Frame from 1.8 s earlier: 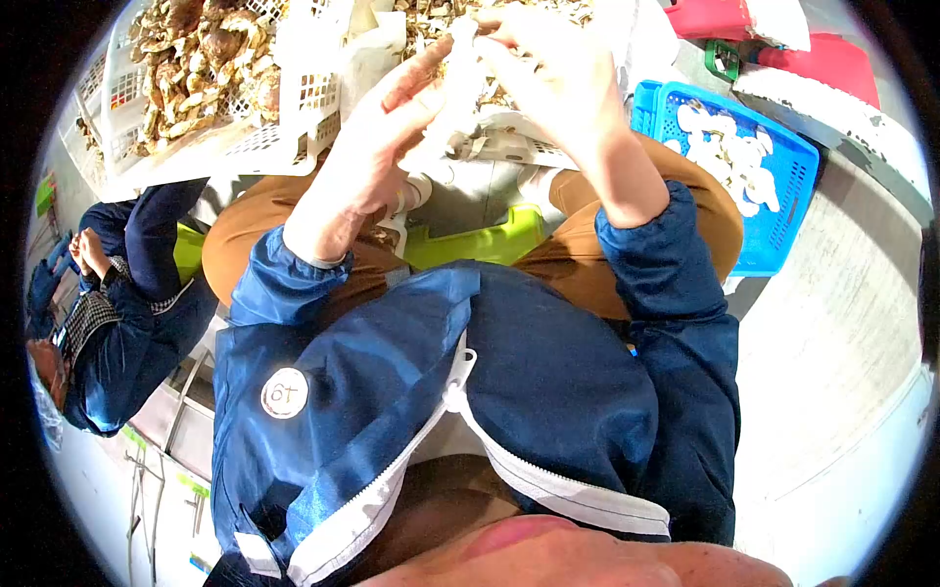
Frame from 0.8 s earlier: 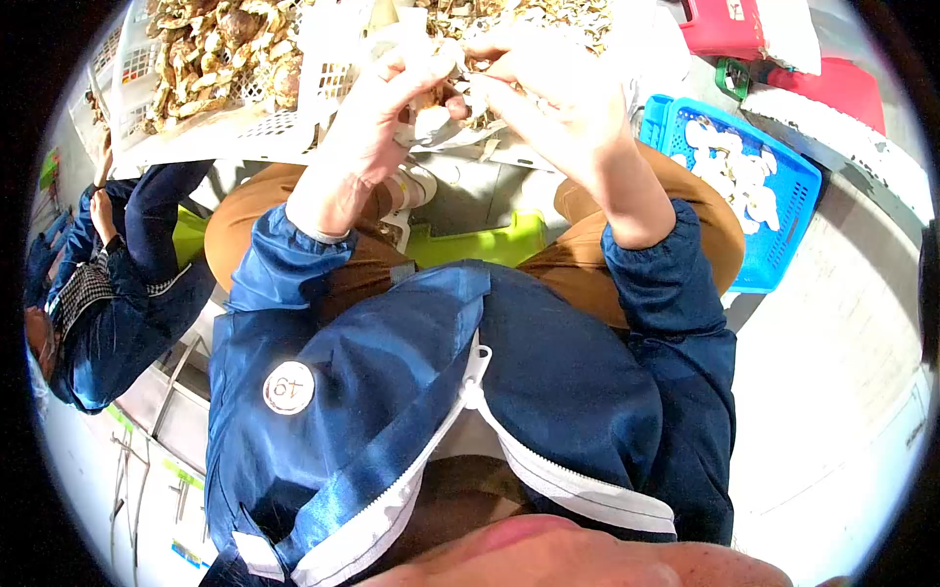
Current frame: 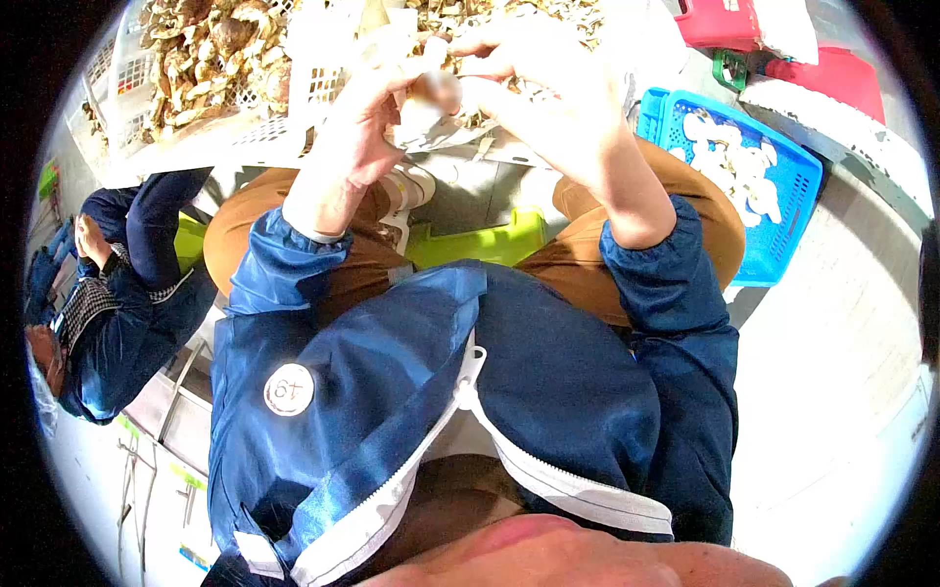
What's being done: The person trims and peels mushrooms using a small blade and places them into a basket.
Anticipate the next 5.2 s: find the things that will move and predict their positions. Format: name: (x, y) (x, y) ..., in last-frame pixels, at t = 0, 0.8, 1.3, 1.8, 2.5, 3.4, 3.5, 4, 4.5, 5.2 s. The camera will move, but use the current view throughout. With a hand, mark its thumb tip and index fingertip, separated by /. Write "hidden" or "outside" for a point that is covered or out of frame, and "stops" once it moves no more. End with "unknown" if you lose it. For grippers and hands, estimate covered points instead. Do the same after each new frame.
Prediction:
small metal blade: (454, 70) (459, 66) (463, 67) hidden hidden (384, 106) (384, 105) (406, 104) (416, 100) (430, 96)
mostly peeled white mushroom: (426, 95) (425, 97) (435, 91) (474, 97) (802, 265) (373, 81) (376, 80) (391, 88) (395, 89) (408, 96)
left hand: (408, 63)/(438, 52) (405, 70)/(441, 60) (441, 79)/(451, 66) (447, 83)/(486, 56) (847, 257)/(833, 248) (367, 40)/(388, 20) (364, 45)/(384, 21) (386, 38)/(407, 27) (380, 41)/(408, 34) (388, 36)/(425, 20)
right hand: (479, 86)/(481, 75) (476, 83)/(474, 58) (482, 79)/(490, 72) (506, 78)/(500, 73) (521, 109)/(510, 82) (409, 107)/(421, 94) (411, 104)/(417, 90) (433, 111)/(443, 93) (480, 18)/(487, 7) (451, 103)/(457, 88)

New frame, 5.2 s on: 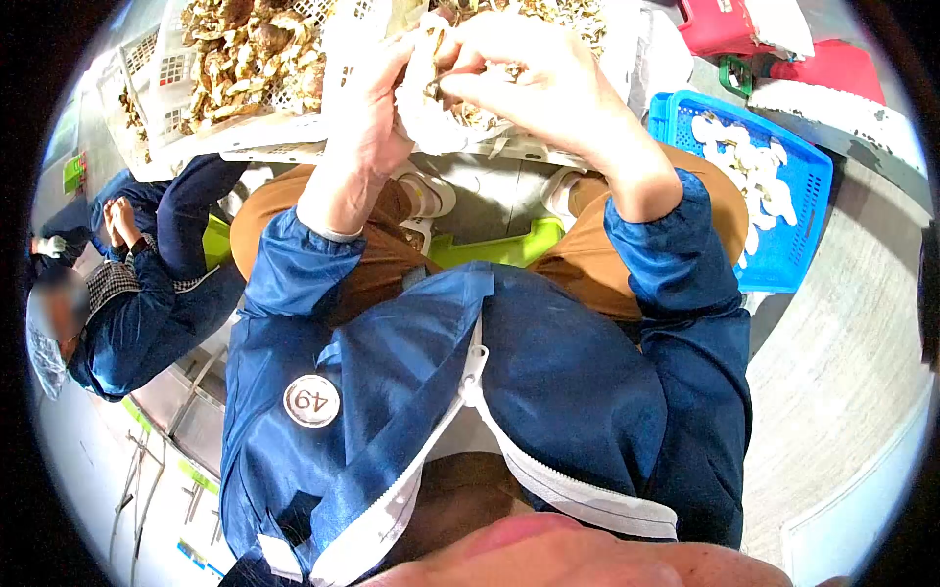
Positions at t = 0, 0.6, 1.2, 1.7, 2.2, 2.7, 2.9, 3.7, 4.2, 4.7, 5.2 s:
small metal blade: (439, 78) (435, 98) (470, 50) (480, 39) hidden hidden hidden (456, 4) (470, 8) (467, 16) (478, 16)
mostly peeled white mushroom: (425, 88) (416, 87) (442, 91) (452, 86) (749, 103) hidden hidden hidden hidden hidden hidden
brown-skinned mushroom: hidden hidden hidden hidden hidden hidden hidden (226, 17) outside (410, 18) (412, 19)
left hand: (405, 36)/(437, 24) (378, 44)/(436, 24) (435, 52)/(448, 30) (449, 61)/(462, 41) (758, 107)/(736, 69) (787, 89)/(793, 67) outside (196, 41)/(207, 5) (413, 25)/outside (438, 36)/outside (437, 37)/outside
right hand: (457, 82)/(462, 72) (455, 102)/(457, 84) (491, 56)/(490, 51) (505, 46)/(510, 41) (524, 93)/(531, 81) (510, 102)/(514, 92) (509, 75)/(515, 70) (464, 3)/(472, 5) (490, 4)/(477, 1) (478, 21)/(479, 18) (490, 23)/(488, 15)

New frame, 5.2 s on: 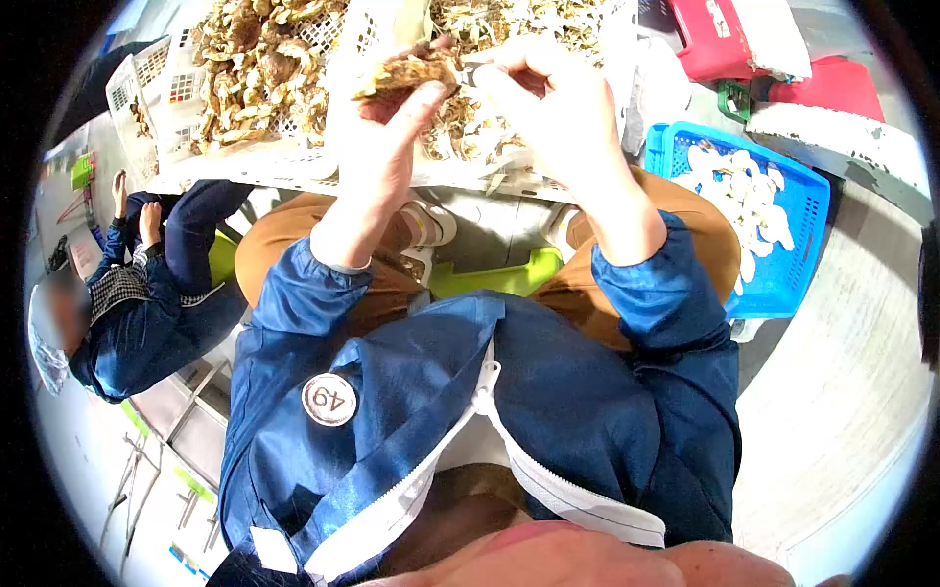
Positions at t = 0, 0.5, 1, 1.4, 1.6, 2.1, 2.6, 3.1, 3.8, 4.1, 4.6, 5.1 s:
small metal blade: (472, 72) (473, 78) (497, 72) (465, 86) (474, 84) (472, 84) (485, 84) (477, 78) (476, 76) (474, 76) (466, 84) (453, 107)
brown-skinned mushroom: (410, 73) (412, 82) (410, 72) (421, 82) (431, 83) (428, 76) (419, 69) (420, 67) (431, 75) (432, 77) (431, 78) (420, 77)
left hand: (434, 93)/(418, 47) (439, 98)/(427, 53) (386, 78)/(419, 55) (447, 109)/(429, 65) (456, 117)/(438, 69) (447, 107)/(437, 66) (427, 100)/(430, 59) (382, 75)/(421, 55) (398, 88)/(429, 74) (398, 91)/(432, 74) (399, 91)/(433, 78) (382, 91)/(415, 85)
right hand: (483, 80)/(482, 70) (483, 80)/(484, 73) (513, 73)/(522, 66) (488, 91)/(494, 79) (488, 93)/(490, 81) (488, 89)/(491, 84) (493, 76)/(487, 79) (498, 76)/(510, 80) (489, 78)/(486, 72) (482, 83)/(479, 74) (480, 88)/(478, 77) (472, 99)/(483, 101)

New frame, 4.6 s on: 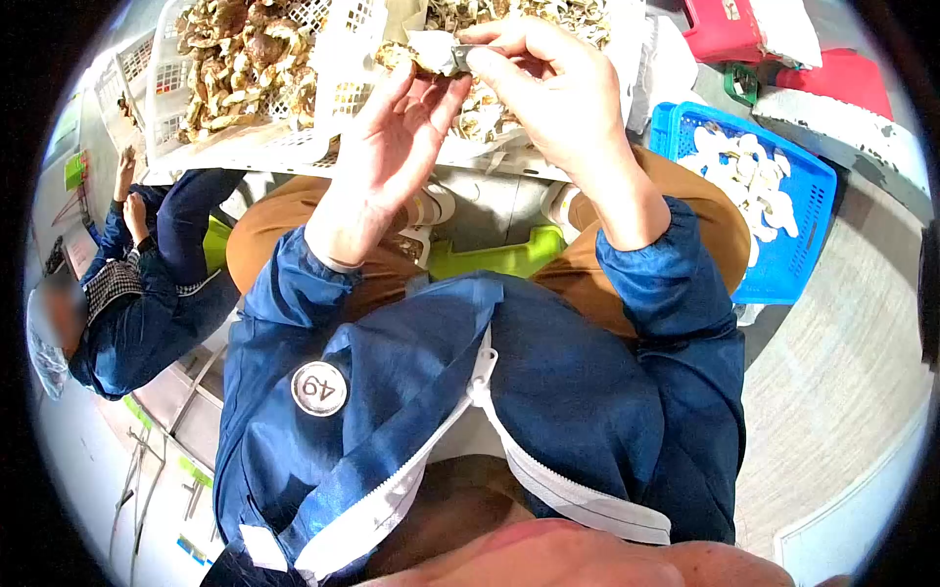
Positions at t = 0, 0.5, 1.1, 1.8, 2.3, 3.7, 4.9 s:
small metal blade: (463, 59) (448, 83) (477, 65) (492, 55) (470, 65) (484, 58) hidden
brown-skinned mushroom: (425, 53) (413, 52) (460, 81) (457, 96) (452, 78) (441, 106) (433, 112)
left hand: (390, 68)/(427, 53) (371, 69)/(408, 61) (430, 78)/(448, 50) (437, 93)/(443, 61) (437, 80)/(438, 42) (417, 93)/(430, 71) (406, 94)/(443, 77)
right hand: (478, 62)/(477, 51) (470, 74)/(482, 76) (494, 67)/(498, 72) (503, 51)/(500, 58) (481, 72)/(487, 62) (497, 69)/(500, 56) (520, 47)/(530, 58)

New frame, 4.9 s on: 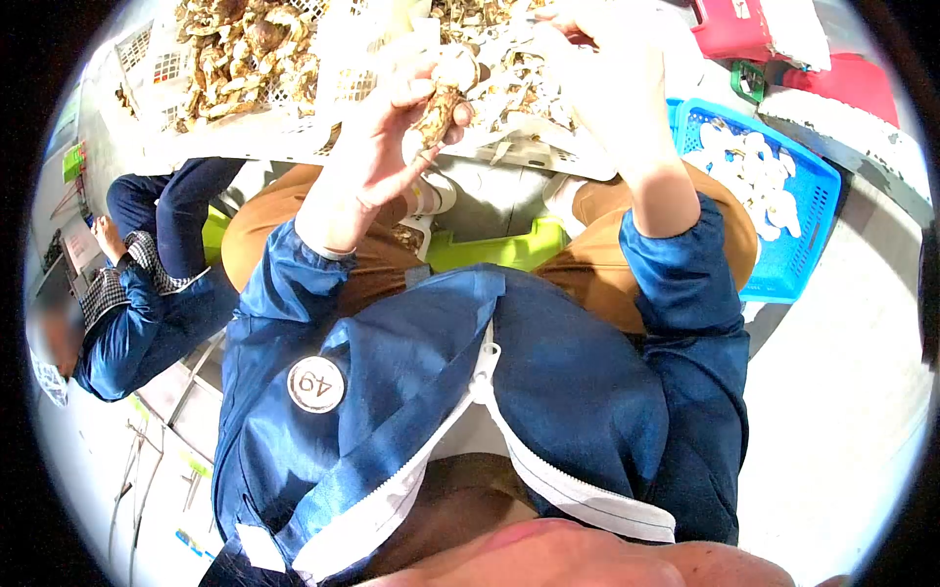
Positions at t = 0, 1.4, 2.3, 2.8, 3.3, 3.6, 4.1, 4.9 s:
small metal blade: hidden hidden (483, 82) (488, 65) (469, 80) (460, 86) (468, 100) (483, 71)
brown-skinned mushroom: (444, 101) (452, 93) (446, 105) (425, 57) (450, 71) (448, 78) (456, 96) (449, 89)
left hand: (416, 82)/(455, 66) (434, 71)/(452, 57) (448, 93)/(458, 63) (425, 74)/(427, 23) (425, 92)/(437, 28) (445, 109)/(445, 27) (460, 127)/(458, 33) (446, 116)/(427, 13)
right hand: (538, 38)/(548, 50) (498, 90)/(495, 77) (500, 88)/(509, 81) (500, 67)/(504, 69) (494, 85)/(505, 84) (486, 90)/(497, 91) (490, 97)/(503, 91) (494, 82)/(501, 81)

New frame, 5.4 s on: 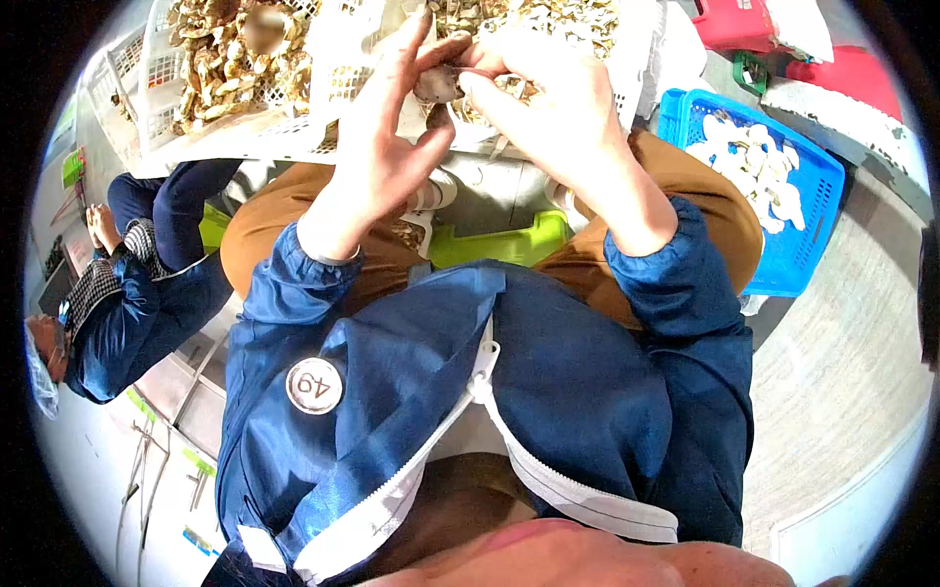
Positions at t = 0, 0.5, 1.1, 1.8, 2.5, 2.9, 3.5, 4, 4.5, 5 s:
small metal blade: (458, 75) (475, 53) (496, 28) (457, 80) hidden hidden (500, 45) (487, 65) (485, 78) (476, 76)
brown-skinned mushroom: (439, 82) (419, 54) (432, 58) (438, 74) (455, 71) (456, 74) (463, 86) (459, 70) (470, 75) (465, 75)
left hand: (434, 108)/(415, 6) (405, 91)/outside (434, 93)/outside (455, 96)/(431, 22) (457, 97)/(423, 15) (451, 100)/(423, 15) (476, 122)/outside (419, 68)/(455, 45) (438, 78)/(461, 47) (425, 84)/(456, 55)
right hand: (473, 87)/(478, 76) (564, 17)/(577, 21) (503, 40)/(512, 34) (480, 84)/(489, 81) (577, 12)/(583, 9) (555, 17)/(556, 11) (519, 43)/(525, 48) (512, 68)/(523, 70) (501, 91)/(503, 74) (500, 86)/(502, 75)

